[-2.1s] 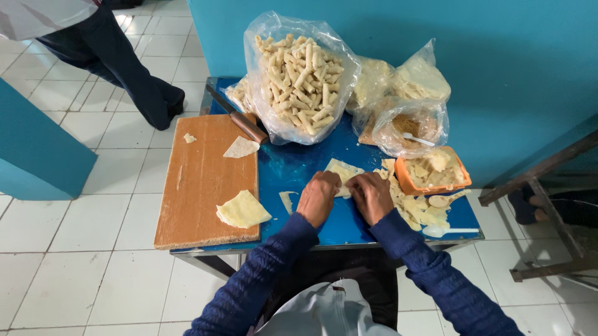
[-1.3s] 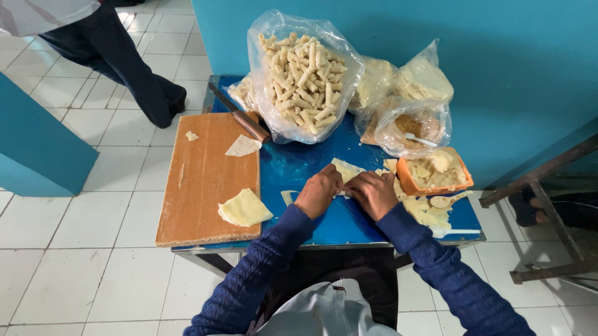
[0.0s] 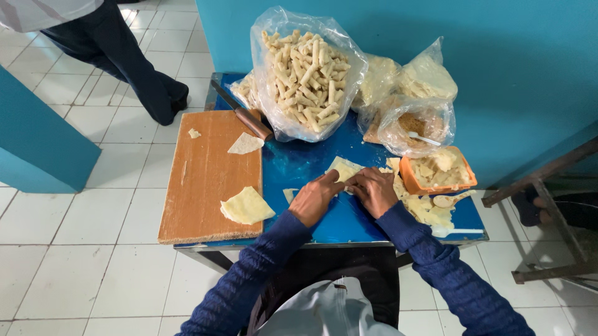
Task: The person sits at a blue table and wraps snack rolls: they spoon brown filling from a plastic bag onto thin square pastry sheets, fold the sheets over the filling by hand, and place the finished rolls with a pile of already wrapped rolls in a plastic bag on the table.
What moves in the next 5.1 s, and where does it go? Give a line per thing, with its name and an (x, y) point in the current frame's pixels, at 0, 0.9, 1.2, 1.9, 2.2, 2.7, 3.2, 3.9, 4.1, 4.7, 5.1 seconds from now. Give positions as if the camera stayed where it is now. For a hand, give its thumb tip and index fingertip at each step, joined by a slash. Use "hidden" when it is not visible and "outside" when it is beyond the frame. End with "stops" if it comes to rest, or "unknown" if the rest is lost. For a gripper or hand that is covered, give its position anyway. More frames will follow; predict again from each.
pastry sheet wrapped into a roll: (344, 185) (344, 186) (343, 188) (343, 187) (342, 187) (347, 172) (340, 60) hidden hidden hidden hidden
left hand: (332, 194)/(346, 185) (333, 201)/(342, 189) (332, 205)/(335, 197) (333, 185)/(337, 180) (334, 205)/(341, 189) (344, 211)/(344, 190) (353, 214)/(350, 190) (332, 194)/(325, 181) (333, 193)/(322, 182) (326, 189)/(328, 181) (329, 189)/(326, 173)
right hand: (348, 188)/(349, 184) (348, 187)/(348, 184) (347, 188)/(346, 185) (353, 189)/(347, 184) (371, 189)/(343, 170) (344, 172)/(336, 147) (359, 49)/(361, 30) (427, 137)/(430, 136) (436, 132)/(431, 136) (449, 137)/(448, 131) (447, 136)/(447, 133)

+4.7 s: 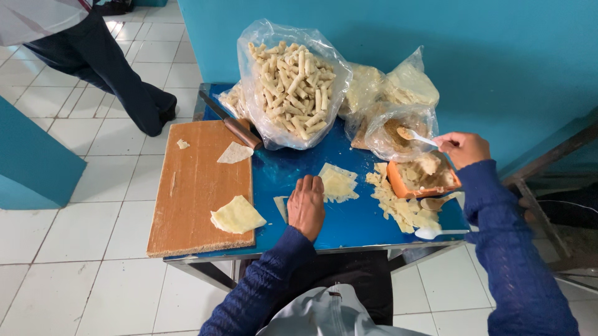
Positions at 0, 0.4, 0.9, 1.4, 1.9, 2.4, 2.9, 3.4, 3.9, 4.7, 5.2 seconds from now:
white plastic filling spoon: (417, 137) (414, 138) (417, 146) (418, 144) (357, 175) (348, 187) (351, 186) (360, 176) (379, 165) (412, 145) (412, 145)
left hand: (317, 195)/(318, 188) (320, 196)/(317, 179) (321, 196)/(316, 179) (320, 197)/(316, 179) (321, 196)/(316, 179) (322, 195)/(322, 178) (324, 191)/(323, 177) (328, 191)/(325, 177) (331, 194)/(328, 178) (330, 205)/(332, 185) (330, 205)/(333, 187)
right hand: (434, 141)/(432, 136) (432, 140)/(432, 137) (435, 146)/(433, 144) (439, 146)/(437, 143) (382, 175)/(378, 171) (370, 185)/(365, 185) (372, 182)/(369, 184) (382, 175)/(379, 173) (401, 155)/(399, 149) (353, 193)/(357, 189) (349, 193)/(342, 185)

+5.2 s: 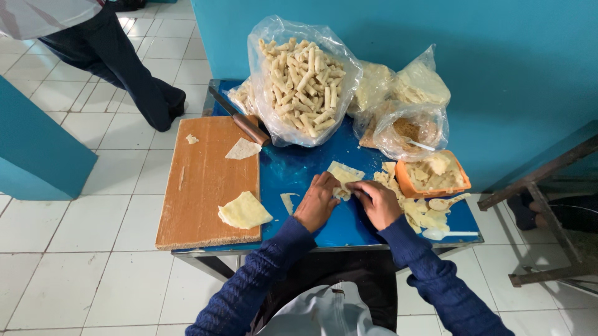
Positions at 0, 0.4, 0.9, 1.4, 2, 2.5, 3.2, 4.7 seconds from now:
left hand: (337, 203)/(340, 185) (339, 206)/(340, 186) (338, 177)/(341, 174) (339, 184)/(336, 183) (338, 186)/(337, 180) (337, 186)/(337, 178) (331, 182)/(321, 167) (355, 165)/(355, 146)
right hand: (355, 192)/(349, 184) (351, 191)/(353, 186) (347, 182)/(345, 178) (343, 190)/(346, 183) (342, 186)/(345, 177) (345, 181)/(344, 175) (350, 171)/(333, 155) (407, 93)/(398, 82)

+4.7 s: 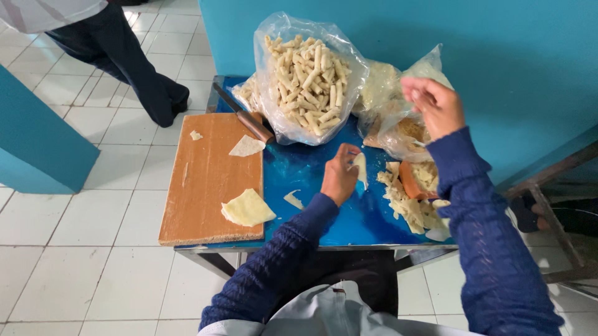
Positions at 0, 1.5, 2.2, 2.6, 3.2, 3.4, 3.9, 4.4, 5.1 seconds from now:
white plastic filling spoon: hidden (428, 116) (419, 131) (426, 140) (431, 136) (431, 138) (354, 201) (348, 210) (431, 137)
pastry sheet wrapped into a roll: (360, 169) (338, 203) stops
thin translucent pastry sheet: (362, 175) (340, 212) stops
left hand: (358, 164)/(358, 145) (323, 212)/(319, 184) (323, 212)/(319, 184) (321, 212)/(314, 185) (318, 212)/(314, 192) (319, 212)/(315, 192) (320, 210)/(316, 191) (326, 211)/(318, 188) (326, 211)/(326, 188)
right hand: (413, 92)/(403, 81) (441, 119)/(443, 116) (426, 123)/(421, 122) (435, 136)/(428, 134) (450, 143)/(446, 137) (450, 143)/(448, 138) (378, 203)/(373, 198) (375, 217)/(366, 210) (446, 147)/(444, 144)

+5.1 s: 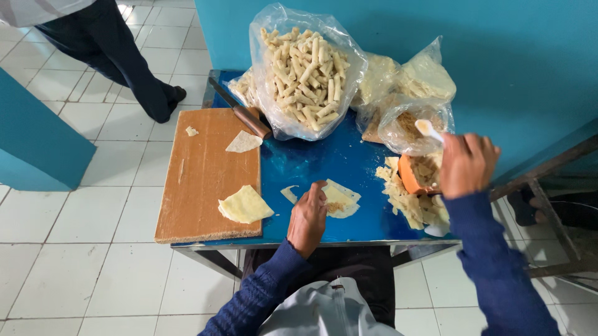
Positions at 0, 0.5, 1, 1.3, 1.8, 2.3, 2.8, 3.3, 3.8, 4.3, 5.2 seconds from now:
white plastic filling spoon: (431, 132) (417, 138) (417, 138) (417, 138) (417, 138) (417, 138) (417, 138) (417, 138) (417, 138) (416, 134) (413, 127)
pastry sheet wrapped into a roll: (340, 199) (341, 199) (339, 200) (338, 199) (336, 196) (334, 195) (332, 195) (329, 193) (331, 182) (359, 151) (359, 151)
left hand: (324, 206)/(325, 184) (332, 215)/(332, 190) (336, 221)/(334, 198) (337, 222)/(334, 203) (326, 197)/(329, 196) (328, 202)/(329, 199) (327, 194)/(327, 194) (324, 202)/(321, 190) (323, 202)/(323, 193) (325, 200)/(319, 189) (319, 197)/(322, 191)
right hand: (445, 142)/(444, 138) (360, 207)/(365, 203) (354, 211)/(349, 201) (349, 209)/(346, 205) (343, 200)/(339, 195) (338, 207)/(339, 200) (335, 200)/(338, 195) (347, 197)/(331, 179) (336, 185)/(329, 160) (373, 72)/(374, 50) (423, 124)/(423, 121)

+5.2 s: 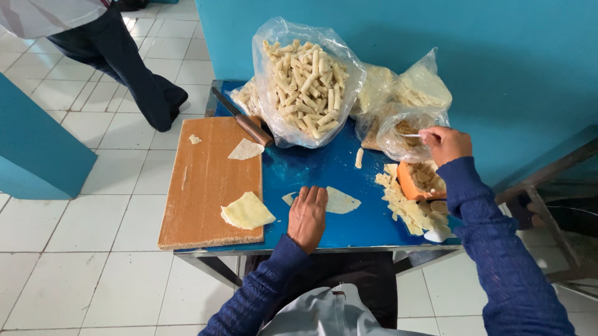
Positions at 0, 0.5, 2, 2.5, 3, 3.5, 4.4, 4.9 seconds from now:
white plastic filling spoon: (411, 135) (417, 145) (353, 200) (350, 202) (353, 204) (394, 171) (409, 145) (409, 145)
right hand: (421, 132)/(420, 129) (427, 144)/(427, 142) (379, 201)/(376, 196) (380, 204)/(373, 198) (379, 209)/(370, 202) (426, 188)/(423, 187) (355, 202)/(353, 197) (349, 208)/(347, 204)

